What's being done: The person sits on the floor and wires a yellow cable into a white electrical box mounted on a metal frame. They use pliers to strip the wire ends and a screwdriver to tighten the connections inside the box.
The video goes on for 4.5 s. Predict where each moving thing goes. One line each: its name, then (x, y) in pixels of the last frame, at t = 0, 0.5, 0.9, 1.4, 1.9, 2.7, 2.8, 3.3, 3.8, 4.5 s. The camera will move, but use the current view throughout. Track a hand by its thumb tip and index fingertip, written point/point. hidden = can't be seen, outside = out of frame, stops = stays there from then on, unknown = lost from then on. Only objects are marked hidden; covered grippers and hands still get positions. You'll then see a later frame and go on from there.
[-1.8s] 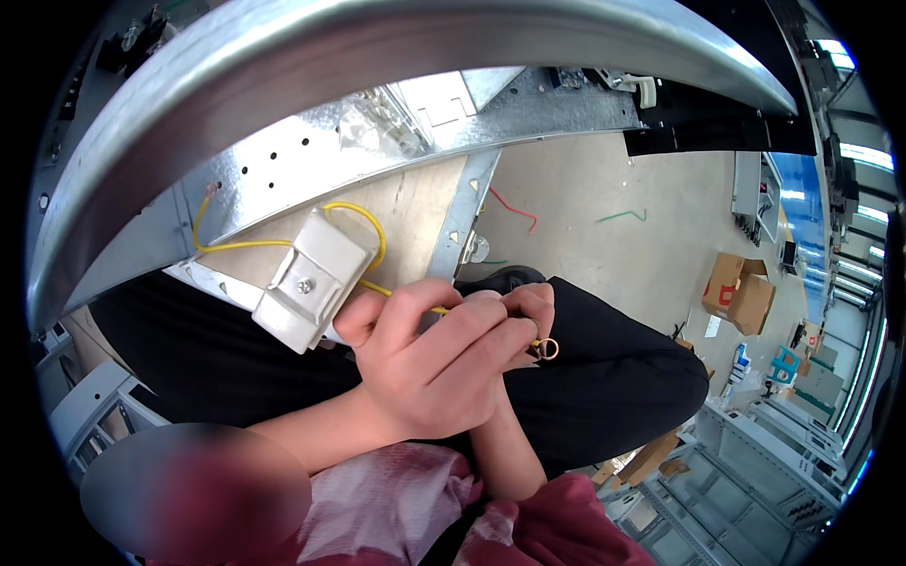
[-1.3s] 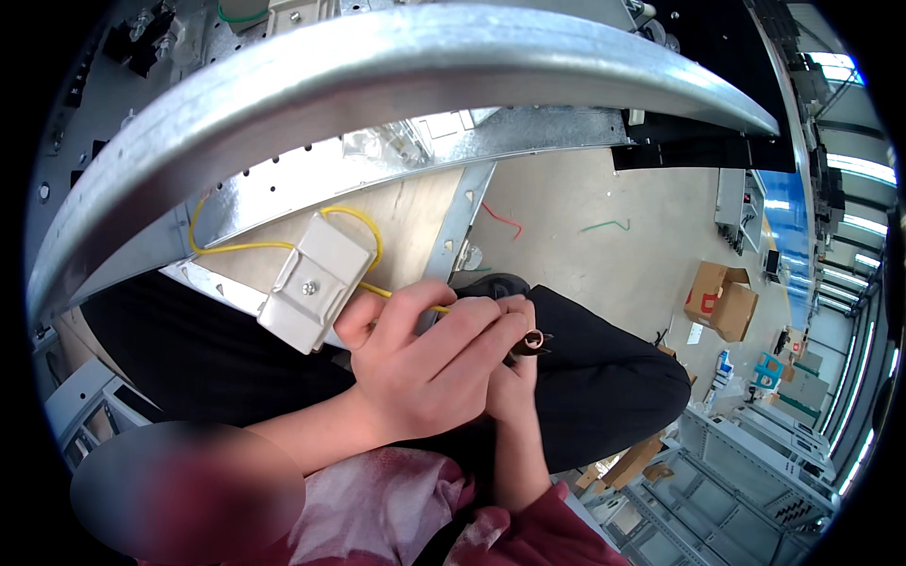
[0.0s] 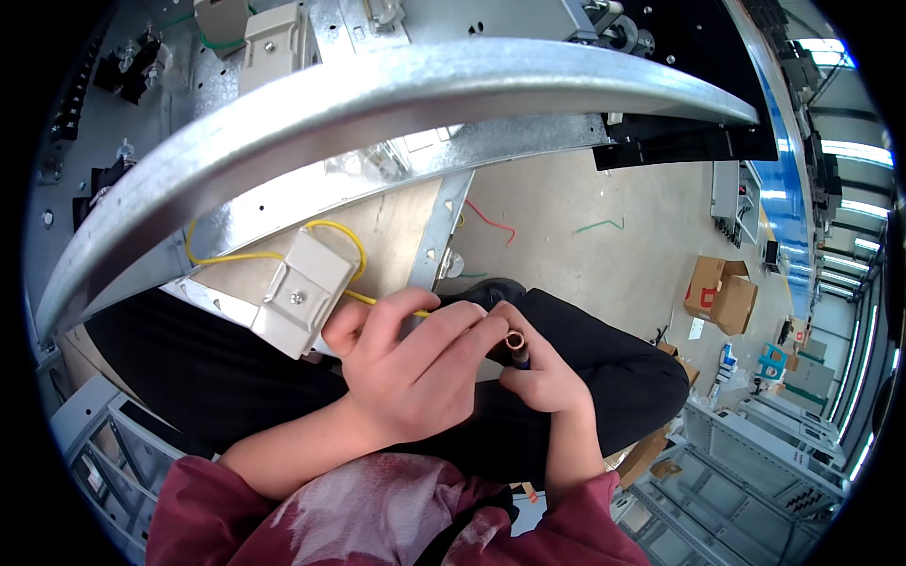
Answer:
white box-shaped current transformer: (303, 294) (303, 294) (303, 294) (303, 294) (303, 294) (351, 283) (350, 283) (356, 290) stops
yellow wire with looped ends: (354, 238) (353, 240) (350, 233) (350, 233) (350, 233) (340, 222) (339, 223) (346, 225) stops
blue-handled pliers: (518, 352) (502, 342) (487, 278) (433, 229) (452, 266) (452, 266) (452, 266) (452, 266) hidden hidden
left hand: (468, 341)/(492, 321) (452, 336)/(479, 304) (446, 366)/(475, 363) (264, 343)/(259, 287) (292, 318)/(274, 290) (236, 280)/(263, 286) (235, 283)/(266, 286) (270, 317)/(288, 301) (250, 300)/(272, 284) (286, 360)/(253, 353)
right hand: (504, 381)/(486, 342) (486, 357)/(483, 319) (463, 306)/(479, 285) (424, 247)/(451, 240) (535, 276)/(515, 230) (516, 253)/(477, 247) (509, 254)/(474, 246) (537, 254)/(568, 236) (406, 282)/(414, 270) (433, 282)/(410, 268)

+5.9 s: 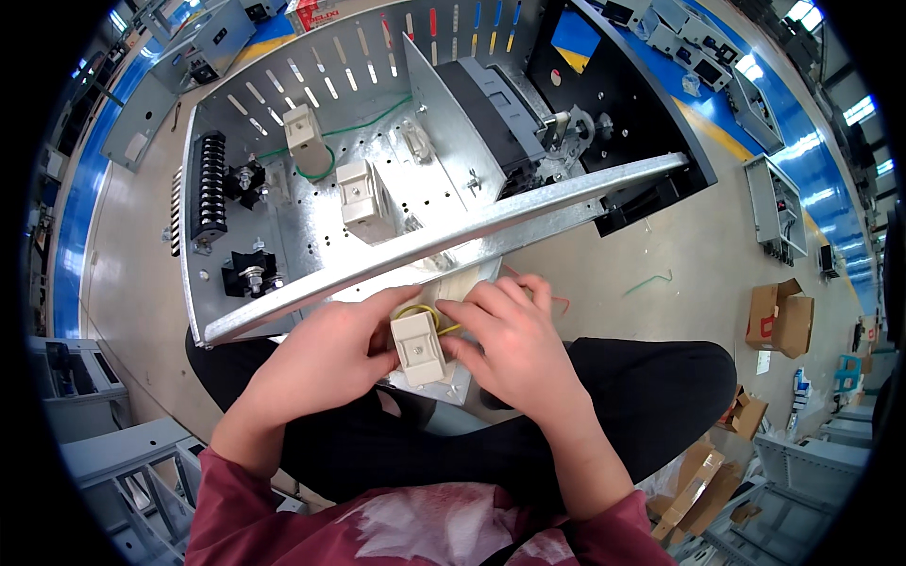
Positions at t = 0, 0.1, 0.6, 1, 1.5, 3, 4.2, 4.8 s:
left hand: (392, 358)/(411, 295) (398, 368)/(411, 309) (404, 356)/(426, 304) (405, 354)/(426, 303) (408, 352)/(429, 300) (413, 351)/(429, 300) (401, 347)/(424, 300) (399, 346)/(422, 302)
right hand: (449, 341)/(449, 315) (449, 341)/(441, 317) (458, 341)/(462, 329) (458, 342)/(466, 328) (461, 341)/(474, 334) (487, 340)/(504, 310) (551, 323)/(554, 294) (550, 299)/(554, 294)

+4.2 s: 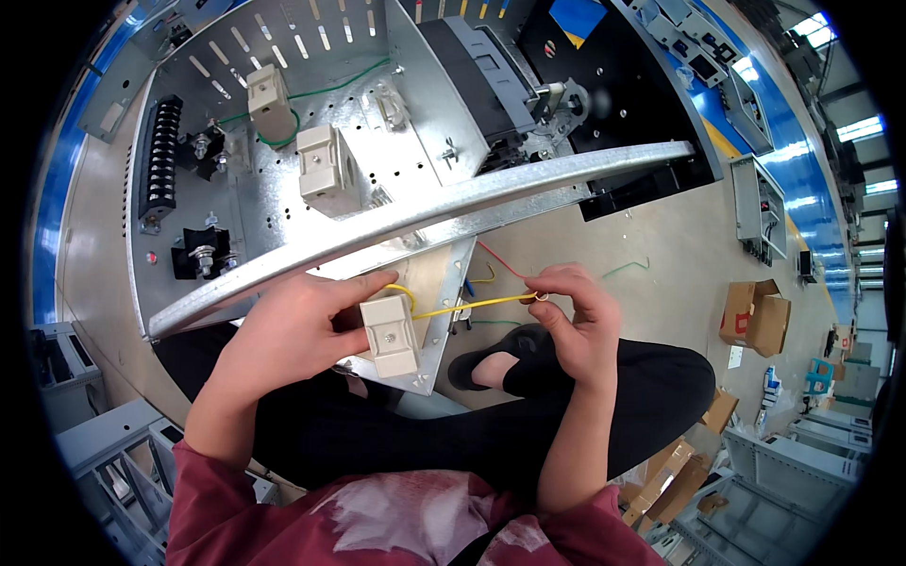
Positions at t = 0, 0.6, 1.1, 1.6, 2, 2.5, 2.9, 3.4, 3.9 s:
right hand: (525, 310)/(530, 279) (525, 284)/(530, 279) (527, 277)/(527, 282) (542, 292)/(497, 282) (530, 279)/(512, 271) (536, 276)/(514, 271) (538, 274)/(518, 271) (536, 269)/(503, 271) (453, 294)/(471, 273)

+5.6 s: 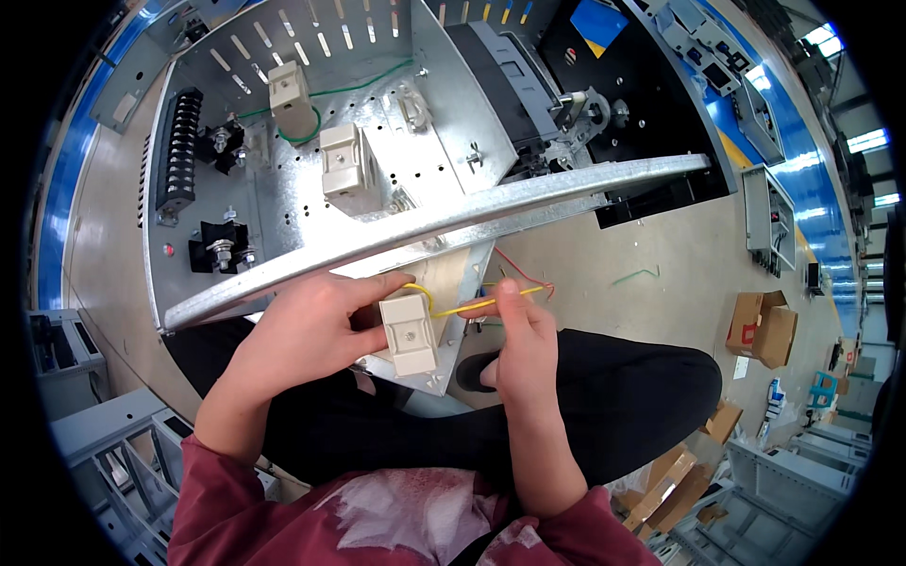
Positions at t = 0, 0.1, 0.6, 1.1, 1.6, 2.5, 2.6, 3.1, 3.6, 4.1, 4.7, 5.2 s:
right hand: (509, 285)/(467, 306) (506, 282)/(467, 305) (464, 310)/(462, 285) (504, 294)/(479, 279) (519, 278)/(486, 263) (533, 275)/(498, 271) (538, 273)/(495, 276) (475, 292)/(464, 292) (432, 310)/(451, 307) (534, 328)/(590, 301) (471, 333)/(475, 328) (457, 330)/(476, 328)

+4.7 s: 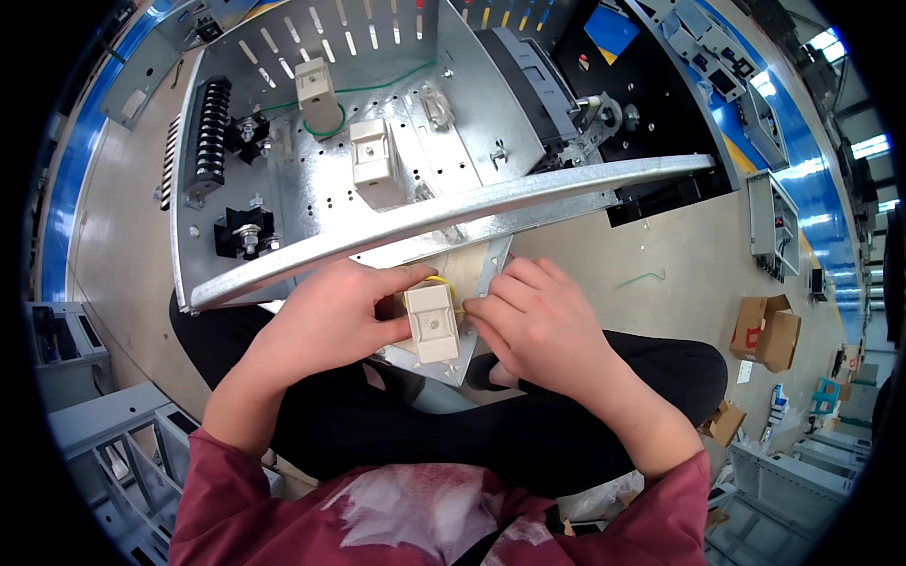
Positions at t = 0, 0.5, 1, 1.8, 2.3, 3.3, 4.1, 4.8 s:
white box-shaped current transformer: (432, 323) (427, 328) (427, 325) (426, 326) (457, 324) (450, 322) (449, 324) (410, 333)
left hand: (402, 322)/(429, 273) (397, 326)/(422, 280) (402, 322)/(425, 275) (396, 329)/(423, 273) (402, 328)/(410, 290) (393, 338)/(393, 324) (402, 333)/(386, 329) (394, 328)/(413, 276)
right hand: (487, 324)/(490, 318) (473, 321)/(491, 319) (484, 321)/(491, 315) (510, 340)/(488, 311) (509, 316)/(497, 308) (496, 327)/(475, 304) (480, 321)/(478, 308) (498, 315)/(498, 307)

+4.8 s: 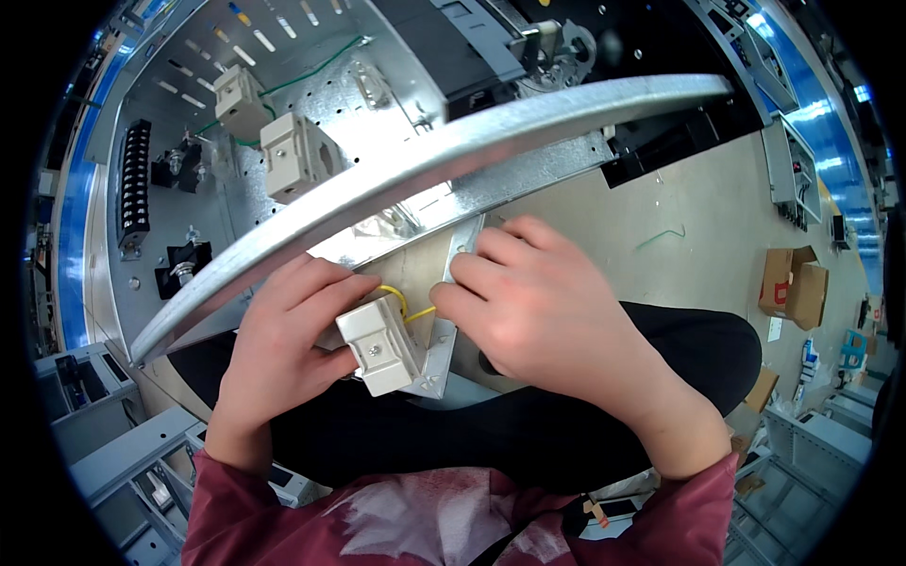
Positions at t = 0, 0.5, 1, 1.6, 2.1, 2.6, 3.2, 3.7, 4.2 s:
white box-shaped current transformer: (378, 345) (378, 344) (384, 345) (407, 342) (447, 336) (452, 342) (450, 337) (447, 334) (440, 335)
yellow wire with looped ends: (396, 293) (399, 293) (401, 293) (410, 288) (392, 311) (398, 328) (409, 300) (392, 297) (391, 299)
left hand: (363, 340)/(371, 281) (362, 343)/(374, 283) (364, 343)/(376, 286) (383, 342)/(391, 281) (365, 355)/(354, 334) (358, 369)/(359, 351) (290, 458)/(286, 426) (326, 375)/(362, 405) (321, 374)/(358, 399)
right hand: (478, 315)/(476, 305) (440, 318)/(455, 309) (438, 329)/(463, 320) (441, 328)/(449, 308) (493, 330)/(435, 284) (483, 334)/(416, 278) (493, 331)/(438, 284) (490, 321)/(416, 275) (489, 321)/(409, 275)

